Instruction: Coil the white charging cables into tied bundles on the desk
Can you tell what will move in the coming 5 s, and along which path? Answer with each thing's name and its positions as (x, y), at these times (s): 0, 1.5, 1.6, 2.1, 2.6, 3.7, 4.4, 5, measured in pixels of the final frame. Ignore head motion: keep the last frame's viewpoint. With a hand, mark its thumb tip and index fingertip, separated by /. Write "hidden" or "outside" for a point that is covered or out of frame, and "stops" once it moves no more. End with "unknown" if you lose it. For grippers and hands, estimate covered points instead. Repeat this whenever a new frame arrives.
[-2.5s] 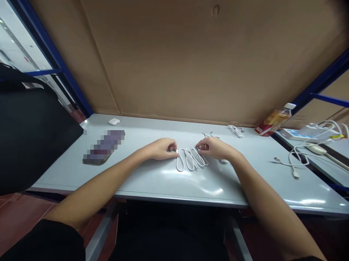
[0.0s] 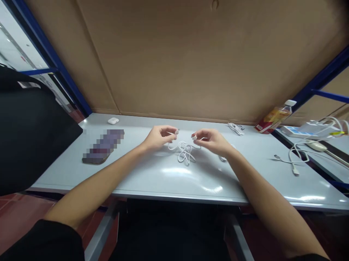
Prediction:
white charging cable: (185, 153) (186, 148) (184, 149) (181, 144) (182, 148) (185, 144) (179, 141) (181, 136)
black twist tie: (214, 134) (214, 134) (214, 134) (214, 134) (214, 134) (215, 134) (179, 135) (180, 141)
left hand: (178, 137)/(178, 132) (186, 156)/(188, 142) (188, 160)/(189, 143) (184, 147)/(184, 136) (186, 154)/(188, 149) (183, 147)/(175, 152) (178, 144)/(174, 149) (180, 132)/(176, 145)
right hand: (194, 142)/(194, 140) (186, 143)/(191, 140) (184, 143)/(190, 142) (185, 150)/(180, 138) (185, 151)/(187, 149) (219, 136)/(219, 136) (183, 137)/(186, 143) (182, 142)/(183, 147)

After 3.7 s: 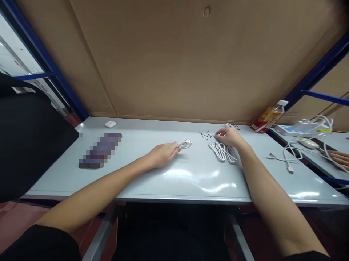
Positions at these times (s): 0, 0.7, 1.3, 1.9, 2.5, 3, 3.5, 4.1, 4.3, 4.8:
white charging cable: (183, 146) (176, 143) (179, 138) (178, 138) (180, 136) (181, 137) (181, 145) (183, 139) (185, 139) (179, 140)
black twist tie: (212, 135) (176, 137) (178, 143) (177, 143) (178, 141) (180, 141) (181, 141) (182, 142) (185, 141) (180, 139)
left hand: (180, 149)/(173, 153) (176, 146)/(172, 150) (178, 134)/(173, 147) (179, 135)/(175, 147) (183, 139)/(178, 144) (184, 140)/(179, 142) (183, 148)/(185, 145) (178, 147)/(178, 155) (183, 142)/(178, 154) (180, 141)/(182, 153)
right hand: (216, 136)/(216, 136) (180, 139)/(183, 144) (179, 143)/(180, 148) (179, 144)/(178, 147) (178, 145)/(183, 145) (179, 144)/(181, 147) (183, 149)/(188, 155) (188, 144)/(190, 149) (189, 143)/(191, 149) (185, 142)/(185, 149)

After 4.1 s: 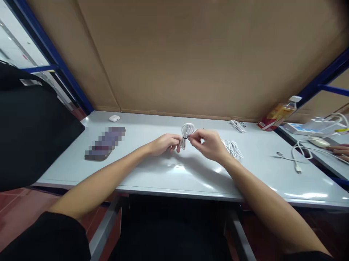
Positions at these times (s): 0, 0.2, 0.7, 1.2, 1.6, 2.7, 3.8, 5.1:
white charging cable: (187, 134) (189, 134) (182, 135) (182, 136) (181, 146) (182, 144) (183, 144) (183, 136)
black twist tie: (185, 137) (188, 136) (183, 134) (183, 139) (184, 144) (184, 143) (185, 144) hidden
left hand: (181, 142)/(181, 150) (186, 137)/(181, 150) (183, 136)/(185, 148) (184, 138)/(181, 146) (182, 144)/(180, 143) (185, 154)/(183, 146) (185, 153)/(187, 147) (185, 139)/(186, 134)
right hand: (191, 139)/(193, 144) (192, 138)/(194, 144) (188, 137)/(188, 145) (186, 141)/(186, 144) (188, 145)/(186, 146) (188, 142)/(189, 147) (189, 145)/(187, 147) (182, 141)/(183, 146)

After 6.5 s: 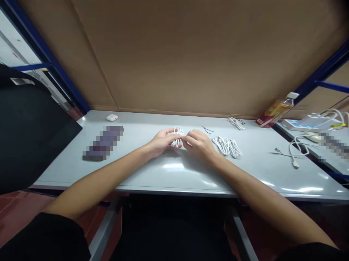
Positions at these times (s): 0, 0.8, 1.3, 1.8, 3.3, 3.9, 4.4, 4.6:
white charging cable: (178, 138) (185, 133) (179, 137) (180, 134) (183, 132) (185, 134) stops
left hand: (183, 135)/(181, 133) (186, 136)/(183, 127) (183, 136)/(180, 127) (184, 137)/(179, 141) (185, 135)/(185, 135) (184, 138)/(187, 138) stops
right hand: (184, 139)/(184, 144) (187, 134)/(186, 142) (186, 140)/(185, 147) (187, 137)/(185, 141) (188, 136)/(185, 137) (189, 139)/(191, 146) (186, 140)/(189, 145) (186, 139)/(187, 144)

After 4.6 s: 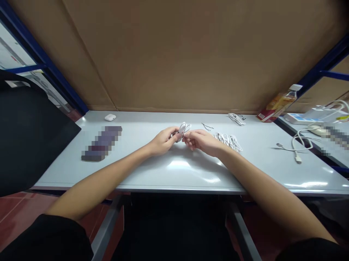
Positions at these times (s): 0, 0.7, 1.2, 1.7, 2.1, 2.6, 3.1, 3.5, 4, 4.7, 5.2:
white charging cable: (183, 131) (186, 132) (181, 134) (169, 143) (176, 134) (175, 142) (175, 143) (178, 142) (174, 137) (164, 126) (163, 123)
white charging cable: (221, 139) (221, 139) (221, 139) (221, 139) (221, 139) (221, 139) (221, 139) (221, 139) (221, 139) (214, 143) (191, 150)
black twist tie: (183, 135) (182, 136) (182, 136) (176, 143) (181, 137) (180, 140) (180, 142) (181, 144) (177, 138) (169, 130) (163, 124)
left hand: (182, 134)/(184, 137) (182, 134)/(185, 133) (180, 136)/(182, 131) (176, 141)/(172, 141) (174, 137)/(179, 137) (181, 140)/(172, 148) (176, 139)/(171, 141) (181, 149)/(178, 146) (178, 142)/(174, 140) (172, 130)/(173, 128) (185, 151)/(186, 151)
right hand: (184, 136)/(185, 142) (183, 135)/(185, 136) (185, 138)/(184, 142) (182, 143)/(180, 151) (183, 138)/(184, 142) (181, 142)/(179, 146) (185, 139)/(183, 143) (185, 140)/(184, 143) (186, 139)/(185, 143) (215, 140)/(211, 138) (196, 141)/(192, 140)

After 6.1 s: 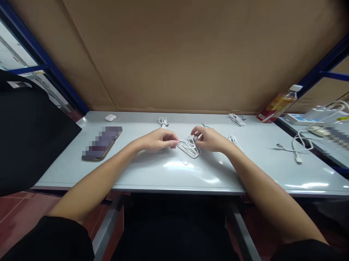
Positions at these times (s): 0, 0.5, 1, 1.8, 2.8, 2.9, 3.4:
white charging cable: (188, 147) (182, 140) (181, 146) (178, 143) (183, 143) (183, 143) (179, 144)
left hand: (179, 143)/(178, 147) (179, 133)/(178, 139) (183, 141)/(183, 144) (170, 131)/(170, 124) (151, 132)/(153, 128) (151, 134)/(153, 130) (175, 142)/(180, 141)
right hand: (196, 142)/(192, 137) (191, 133)/(189, 125) (184, 140)/(183, 140) (193, 136)/(187, 129) (209, 138)/(206, 134) (209, 139)/(208, 136) (186, 146)/(192, 145)

